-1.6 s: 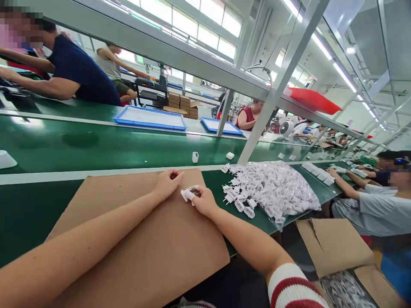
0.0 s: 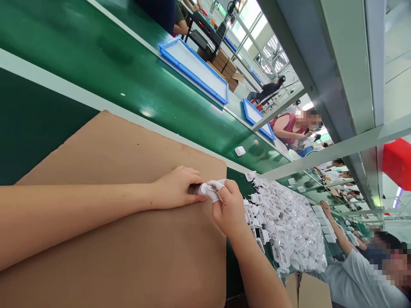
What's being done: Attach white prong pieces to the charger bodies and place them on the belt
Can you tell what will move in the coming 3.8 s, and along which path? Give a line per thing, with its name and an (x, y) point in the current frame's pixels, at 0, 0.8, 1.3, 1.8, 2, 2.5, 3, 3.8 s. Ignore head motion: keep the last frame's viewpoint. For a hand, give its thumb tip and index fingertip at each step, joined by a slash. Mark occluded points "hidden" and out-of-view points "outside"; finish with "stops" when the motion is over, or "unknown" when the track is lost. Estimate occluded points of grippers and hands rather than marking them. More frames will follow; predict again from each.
white charger body: (196, 189) (210, 175) (191, 120) (173, 113) stops
white prong piece: (204, 188) (212, 170) (192, 112) (175, 104) stops
white charger body: (240, 151) (240, 151) (240, 151) (205, 131) (199, 145) (202, 181) (207, 183) (207, 182)
white prong piece: hidden hidden (255, 187) (281, 204) (294, 205) (241, 188) (230, 186) (214, 183)
left hand: (206, 196)/(196, 195) (209, 177)/(205, 171) (198, 124)/(190, 112) (218, 144)/(217, 132) (216, 160)/(214, 149) (216, 191)/(212, 185) (214, 190)/(210, 187) (213, 190)/(206, 189)
right hand: (219, 197)/(207, 187) (234, 175)/(240, 166) (239, 184)/(236, 175) (232, 181)/(233, 175) (238, 182)/(236, 174) (224, 186)/(223, 179) (222, 180)/(223, 173) (221, 184)/(215, 178)

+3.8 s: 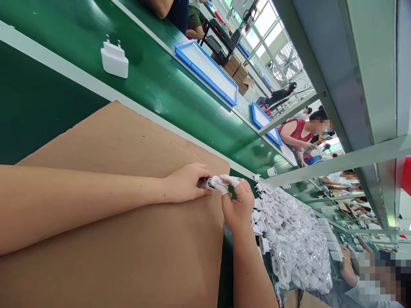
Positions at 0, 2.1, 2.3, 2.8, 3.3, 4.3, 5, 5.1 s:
white charger body: (209, 183) (239, 142) (227, 135) (221, 127) stops
white prong piece: (216, 181) (242, 137) (230, 129) (224, 117) stops
white charger body: (272, 172) (272, 172) (272, 172) (272, 172) (258, 165) (208, 195) (219, 141) (214, 132)
white prong piece: hidden hidden (260, 186) (222, 204) (249, 192) (213, 192) (220, 135) (215, 127)
left hand: (215, 191)/(208, 189) (213, 134)/(211, 126) (206, 131)/(202, 120) (239, 161)/(236, 146) (239, 162)/(239, 160) (214, 197)/(203, 197) (213, 143)/(208, 138) (210, 134)/(206, 130)
right hand: (223, 185)/(218, 178) (248, 182)/(252, 178) (251, 186)/(250, 178) (220, 203)/(211, 198) (233, 185)/(233, 179) (225, 197)/(212, 195) (250, 195)/(255, 186) (254, 199)/(254, 189)

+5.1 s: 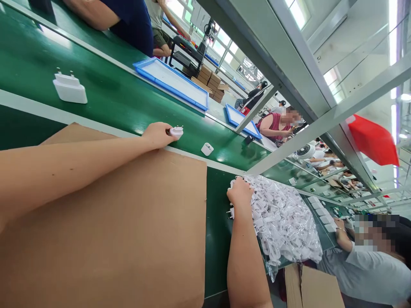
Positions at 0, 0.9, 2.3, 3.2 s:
white charger body: (176, 133) (154, 126) stops
white prong piece: (177, 129) (155, 117) stops
white charger body: (207, 149) (188, 156) (174, 178) (165, 182)
white prong piece: (233, 183) (191, 184) (191, 191) (173, 180)
left hand: (178, 138)/(175, 136) (193, 163)/(191, 156) (174, 185)/(175, 181) (178, 189)/(166, 189)
right hand: (234, 190)/(234, 181) (196, 195)/(196, 187) (192, 191)/(187, 196) (185, 185)/(173, 175)

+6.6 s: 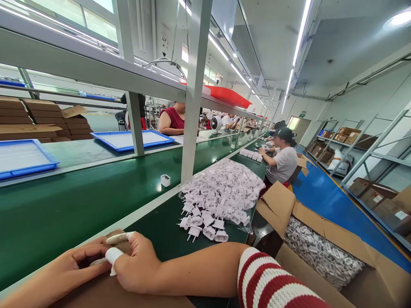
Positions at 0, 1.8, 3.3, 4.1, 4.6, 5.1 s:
white charger body: (166, 181) (166, 181) (166, 181) (74, 212) outside outside
white prong piece: hidden hidden hidden hidden (182, 206) (86, 270)
right hand: (93, 257)/(106, 243) (107, 245)/(112, 239) (110, 247)/(123, 225) (152, 229)/(147, 219) (188, 209)/(181, 204) (98, 266)/(95, 257)

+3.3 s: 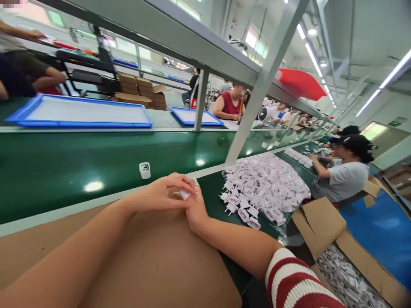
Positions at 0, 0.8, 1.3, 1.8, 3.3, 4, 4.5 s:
white charger body: (145, 170) (125, 166) (110, 163) (133, 220) (110, 263) (77, 287) (112, 283)
white prong piece: hidden hidden (228, 187) (159, 217) hidden hidden (91, 298)
right hand: (178, 191)/(185, 180) (202, 191)/(199, 182) (229, 187)/(224, 181) (175, 200)/(172, 193) (157, 232)/(144, 228) (167, 234)/(165, 240) (152, 237)/(151, 231)

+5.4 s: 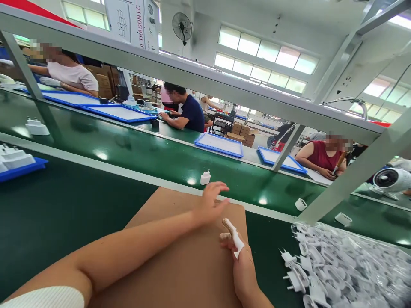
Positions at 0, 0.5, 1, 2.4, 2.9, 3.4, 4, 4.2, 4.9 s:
white charger body: (301, 204) (301, 204) (301, 204) (301, 204) (301, 204) (301, 204) (301, 204) (301, 204) (226, 182)
white prong piece: hidden hidden hidden hidden hidden hidden (265, 211) (240, 233) (239, 238)
left hand: (225, 198)/(226, 190) (233, 246)/(237, 238) (234, 253)/(243, 242) (233, 246)/(239, 231) (233, 246)/(239, 234) (233, 246)/(239, 235) (230, 225)/(234, 217) (224, 212)/(227, 206) (228, 185)/(226, 182)
right hand: (237, 234)/(224, 225) (235, 232)/(227, 240) (233, 233)/(228, 251) (319, 252)/(328, 251) (325, 247)/(334, 244) (305, 248)/(305, 245) (260, 217)/(263, 206) (239, 235)/(241, 225) (239, 235)/(239, 226)

